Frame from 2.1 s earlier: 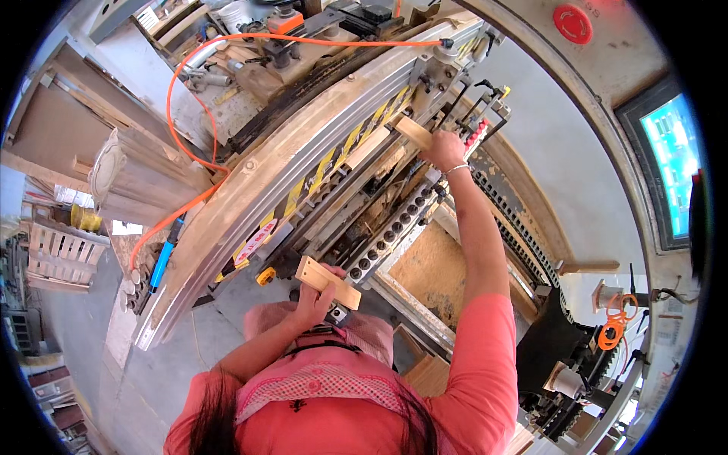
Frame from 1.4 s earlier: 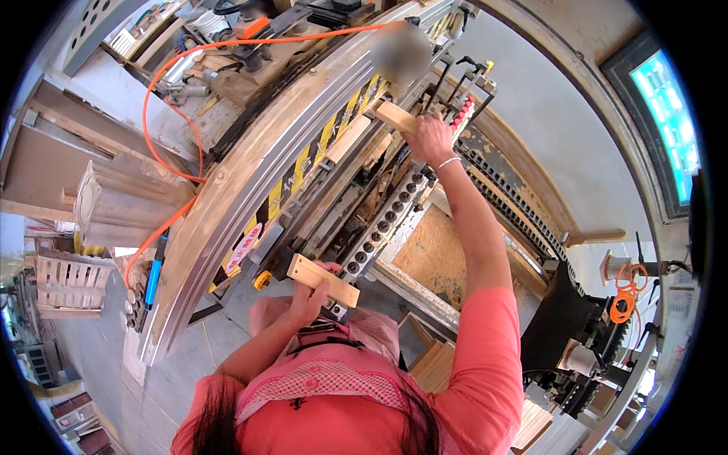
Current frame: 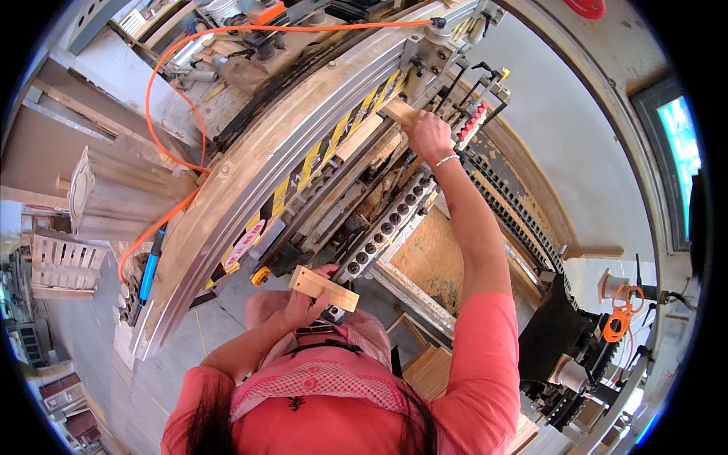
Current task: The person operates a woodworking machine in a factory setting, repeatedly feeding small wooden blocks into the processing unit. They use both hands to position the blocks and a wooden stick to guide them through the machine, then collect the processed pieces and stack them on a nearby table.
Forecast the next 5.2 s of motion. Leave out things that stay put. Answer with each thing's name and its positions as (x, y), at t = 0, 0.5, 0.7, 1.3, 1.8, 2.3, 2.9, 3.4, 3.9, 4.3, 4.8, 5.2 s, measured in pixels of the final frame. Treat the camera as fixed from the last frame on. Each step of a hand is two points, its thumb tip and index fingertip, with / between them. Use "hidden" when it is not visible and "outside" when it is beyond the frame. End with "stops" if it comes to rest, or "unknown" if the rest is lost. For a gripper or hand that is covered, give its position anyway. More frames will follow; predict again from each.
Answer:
small wooden block: (324, 289) (321, 293) (316, 296) (230, 323) (167, 278) (179, 246) (181, 246) (181, 246) hidden hidden hidden hidden
small wooden block: (404, 114) (402, 118) (399, 118) (395, 120) (401, 145) (401, 145) (401, 145) (401, 145) (408, 126) (407, 118) (403, 124) (401, 121)
left hand: (328, 293)/(327, 276) (335, 297)/(336, 276) (337, 296)/(338, 274) (240, 312)/(240, 306) (184, 267)/(183, 261) (197, 237)/(198, 231) (192, 239)/(193, 236) (255, 256)/(254, 249) (279, 292)/(273, 279) (331, 304)/(325, 282) stops
right hand: (405, 129)/(421, 124) (406, 130)/(423, 123) (408, 130)/(424, 123) (412, 121)/(427, 112) (429, 181)/(439, 162) (452, 279)/(464, 269) (462, 276)/(471, 268) (460, 233)/(466, 228) (432, 141)/(443, 120) (420, 135)/(432, 127) (415, 144)/(427, 136) (412, 143)/(425, 135)

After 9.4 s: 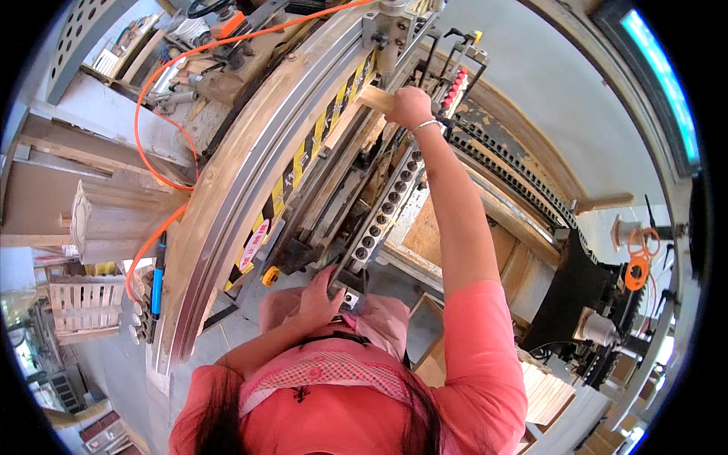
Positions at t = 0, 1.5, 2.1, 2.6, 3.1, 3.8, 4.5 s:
small wooden block: (381, 101) (398, 106) (398, 106) (398, 106) (398, 106) (387, 102) (353, 253)
small wooden block: hidden (410, 420) (410, 420) (414, 417) (458, 359) (389, 94) (378, 242)
left hand: (341, 291)/(334, 268) (336, 262)/(338, 237) (337, 263)/(339, 240) (341, 266)/(343, 242) (342, 275)/(343, 250) (329, 295)/(320, 272) (374, 258)/(375, 236)
right hand: (389, 117)/(401, 106) (394, 429)/(389, 436) (398, 431)/(396, 439) (399, 421)/(409, 428) (443, 372)/(463, 370) (400, 118)/(409, 102) (383, 273)/(385, 249)

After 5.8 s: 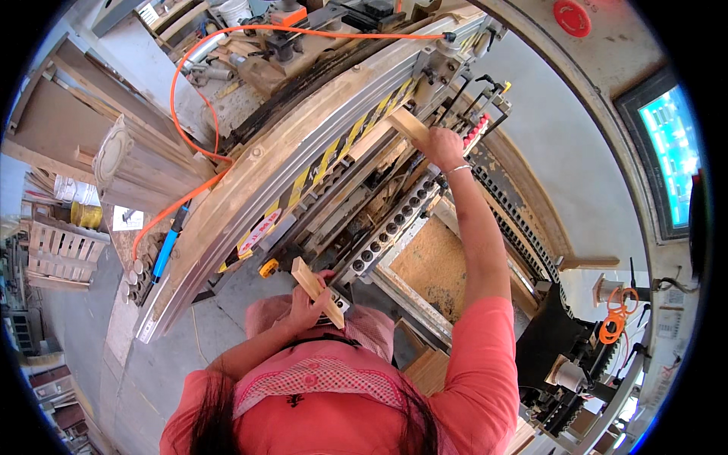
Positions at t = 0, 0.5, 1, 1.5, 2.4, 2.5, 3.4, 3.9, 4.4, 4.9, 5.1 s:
small wooden block: (317, 292) (317, 294) (318, 298) (324, 293) (325, 292) (326, 291) (327, 292) (257, 317) (187, 248) (201, 234) (204, 233)
left hand: (326, 291)/(323, 286) (326, 294)/(322, 287) (330, 307)/(323, 291) (335, 305)/(329, 287) (336, 306)/(336, 267) (337, 306)/(337, 266) (344, 304)/(344, 270) (276, 315)/(277, 300) (185, 244)/(189, 242) (193, 228)/(195, 225) (201, 225)/(200, 225)
right hand: (414, 146)/(432, 142) (420, 152)/(432, 143) (413, 149)/(429, 141) (410, 146)/(427, 139) (410, 146)/(427, 139) (410, 147)/(427, 139) (416, 143)/(431, 137) (422, 138)/(437, 123) (418, 233)/(425, 220) (444, 299)/(452, 292) (443, 307)/(450, 301)

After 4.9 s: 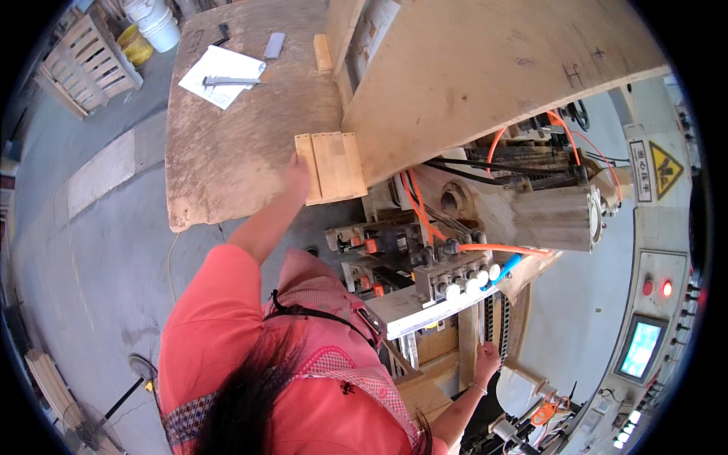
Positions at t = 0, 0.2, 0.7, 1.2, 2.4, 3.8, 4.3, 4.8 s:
small wooden block: hidden hidden (540, 251) (535, 236) (531, 225) stops
left hand: (300, 156)/(297, 152) (304, 157)/(295, 154) (318, 225)/(315, 216) (439, 312)/(446, 294) (431, 310)/(438, 294) stops
right hand: (482, 346)/(487, 343) (479, 351)/(483, 348) (510, 312)/(513, 311) (528, 249)/(541, 244) (527, 237)/(534, 240) stops

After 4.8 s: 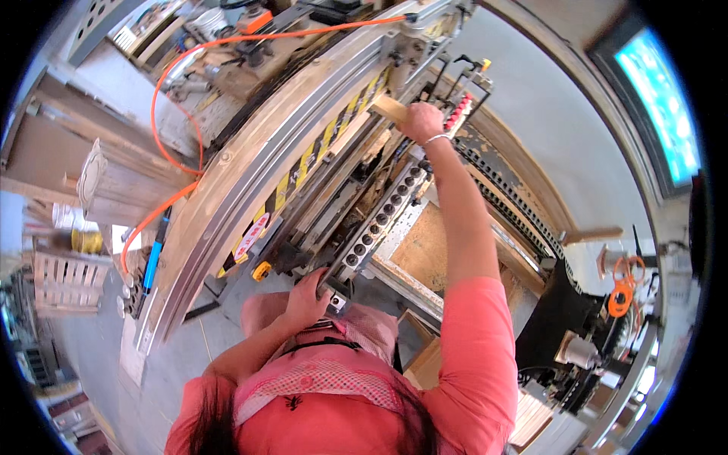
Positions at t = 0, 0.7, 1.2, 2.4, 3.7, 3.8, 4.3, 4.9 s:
small wooden block: (392, 110) (409, 117) (409, 117) (409, 117) (405, 139) (364, 210) (318, 276) (317, 289)
small wooden block: hidden hidden (384, 433) (427, 388) (411, 130) (378, 199) (406, 119) (401, 114)
left hand: (328, 292)/(323, 270) (329, 273)/(332, 250) (328, 262)/(332, 238) (333, 274)/(335, 250) (341, 259)/(332, 233) (366, 242)/(363, 218) (317, 265)/(322, 261) (323, 277)/(325, 270)
right hand: (400, 125)/(413, 120) (392, 336)/(403, 333) (380, 422)/(385, 425) (413, 403)/(431, 403) (422, 163)/(428, 148) (399, 227)/(401, 203) (416, 143)/(427, 131) (408, 133)/(424, 120)

